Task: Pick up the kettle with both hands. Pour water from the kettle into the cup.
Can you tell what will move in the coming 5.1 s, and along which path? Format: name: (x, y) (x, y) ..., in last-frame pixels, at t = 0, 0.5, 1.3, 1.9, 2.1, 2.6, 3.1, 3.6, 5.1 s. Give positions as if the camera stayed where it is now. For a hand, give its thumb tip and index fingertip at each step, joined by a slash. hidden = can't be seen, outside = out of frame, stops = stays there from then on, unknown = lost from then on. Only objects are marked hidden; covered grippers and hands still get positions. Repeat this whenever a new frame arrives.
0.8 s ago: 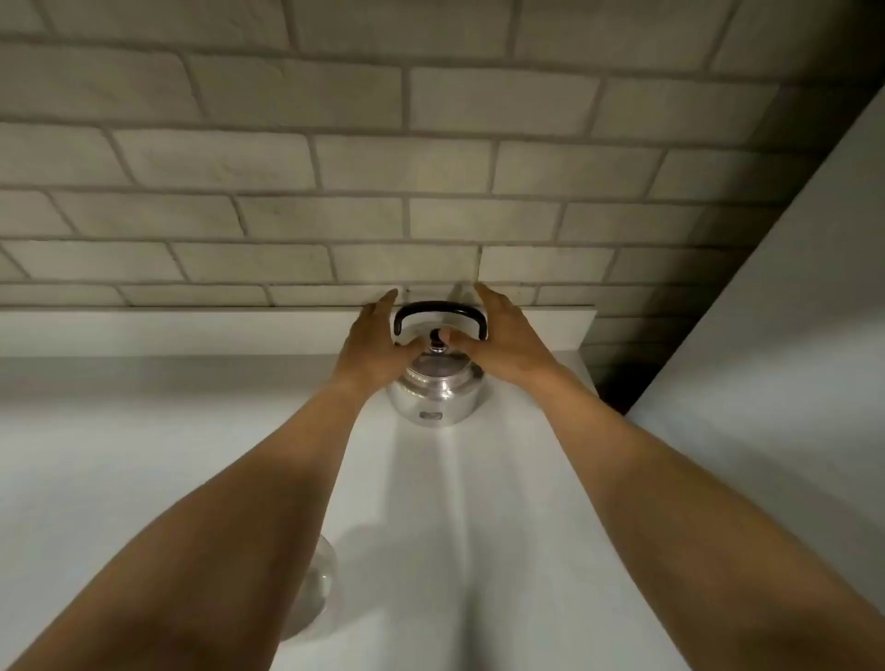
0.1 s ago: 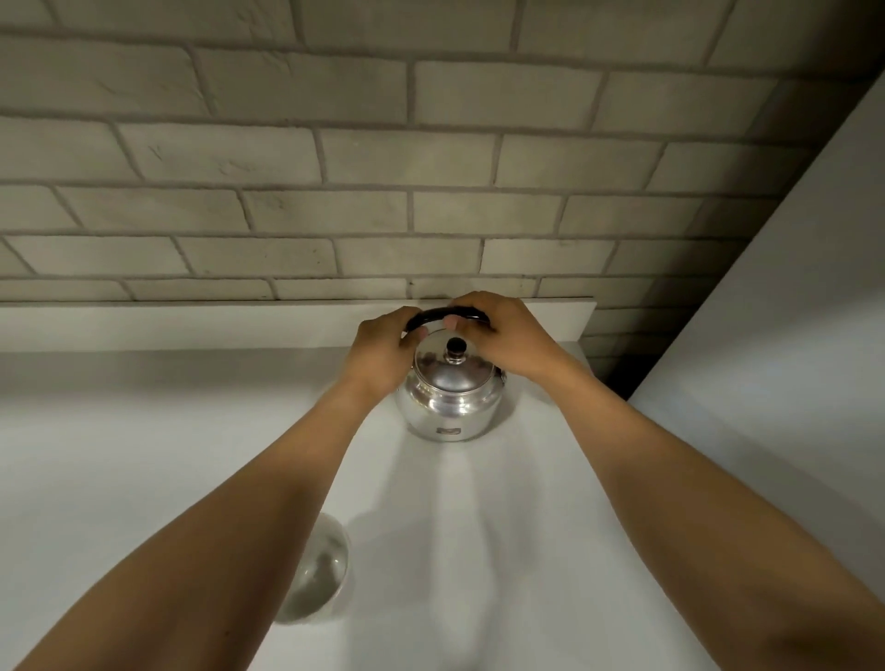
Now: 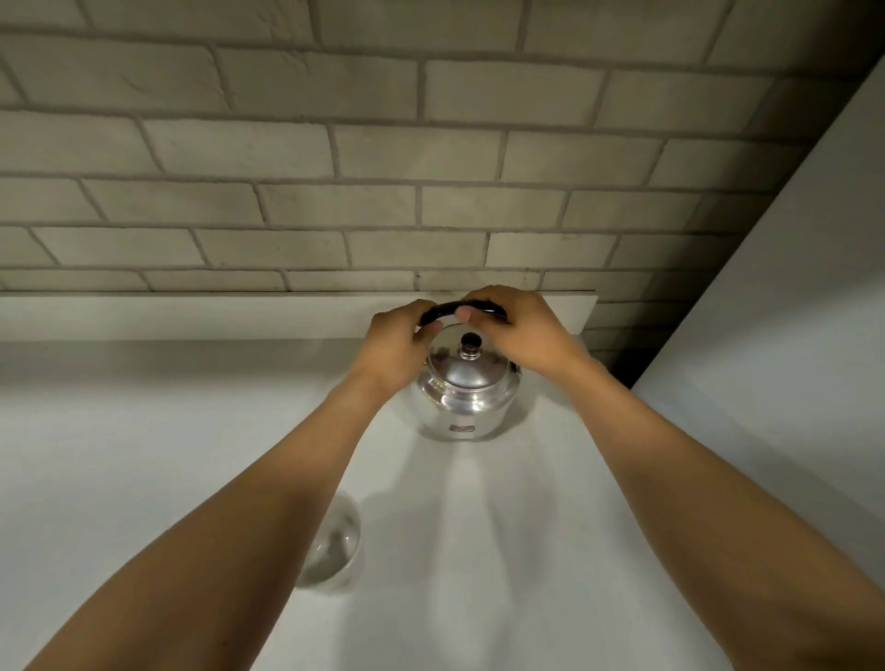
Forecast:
silver kettle with black handle: (467, 380) (510, 458) (497, 565) (482, 586) (486, 586) (492, 569) (511, 549) (517, 535) (514, 515)
left hand: (434, 320)/(439, 313) (470, 491)/(451, 433) (469, 608)/(443, 530) (447, 632)/(419, 542) (446, 632)/(417, 542) (448, 611)/(413, 525) (463, 596)/(426, 516) (465, 584)/(426, 503) (455, 568)/(411, 490)
right hand: (462, 307)/(458, 308) (502, 368)/(500, 362) (444, 487)/(453, 467) (375, 514)/(394, 483) (363, 514)/(386, 480) (320, 514)/(351, 479) (319, 506)/(344, 480) (312, 500)/(335, 468) (300, 488)/(331, 463)

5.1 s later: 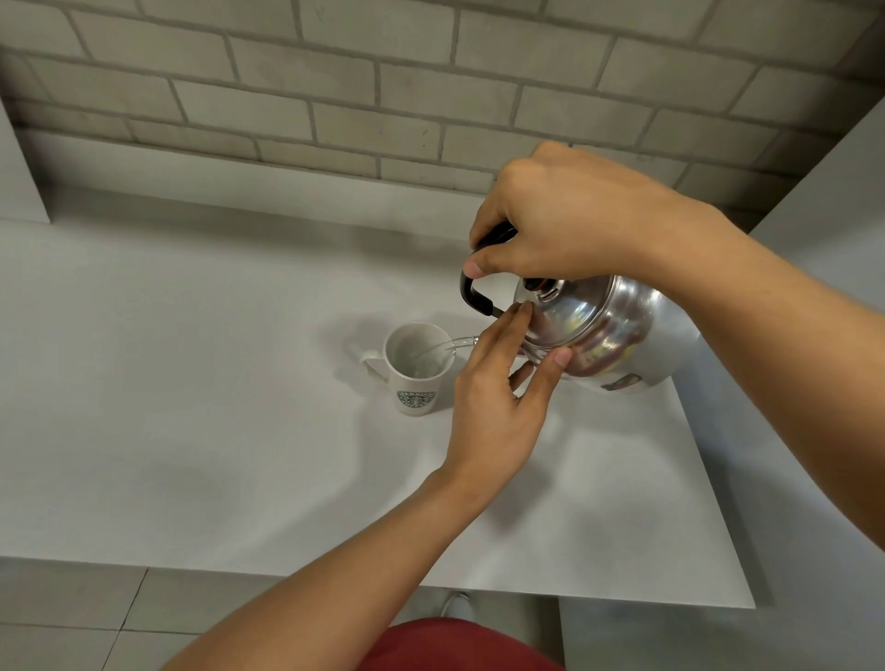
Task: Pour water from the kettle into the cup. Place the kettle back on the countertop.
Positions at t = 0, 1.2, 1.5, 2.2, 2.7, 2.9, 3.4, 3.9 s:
silver kettle with black handle: (603, 318) (597, 319) (577, 346) (573, 376) (552, 308) (535, 274) (503, 253) (499, 246)
left hand: (556, 345)/(522, 298) (550, 345)/(522, 298) (541, 361)/(515, 314) (534, 316)/(535, 289) (518, 236)/(522, 228) (504, 207)/(508, 205) (476, 203)/(476, 209) (471, 205)/(474, 204)
right hand: (462, 261)/(477, 256) (455, 257)/(472, 251) (478, 260)/(485, 254) (591, 295)/(589, 277) (616, 280)/(605, 278) (590, 250)/(582, 259) (544, 226)/(542, 239) (540, 225)/(535, 228)

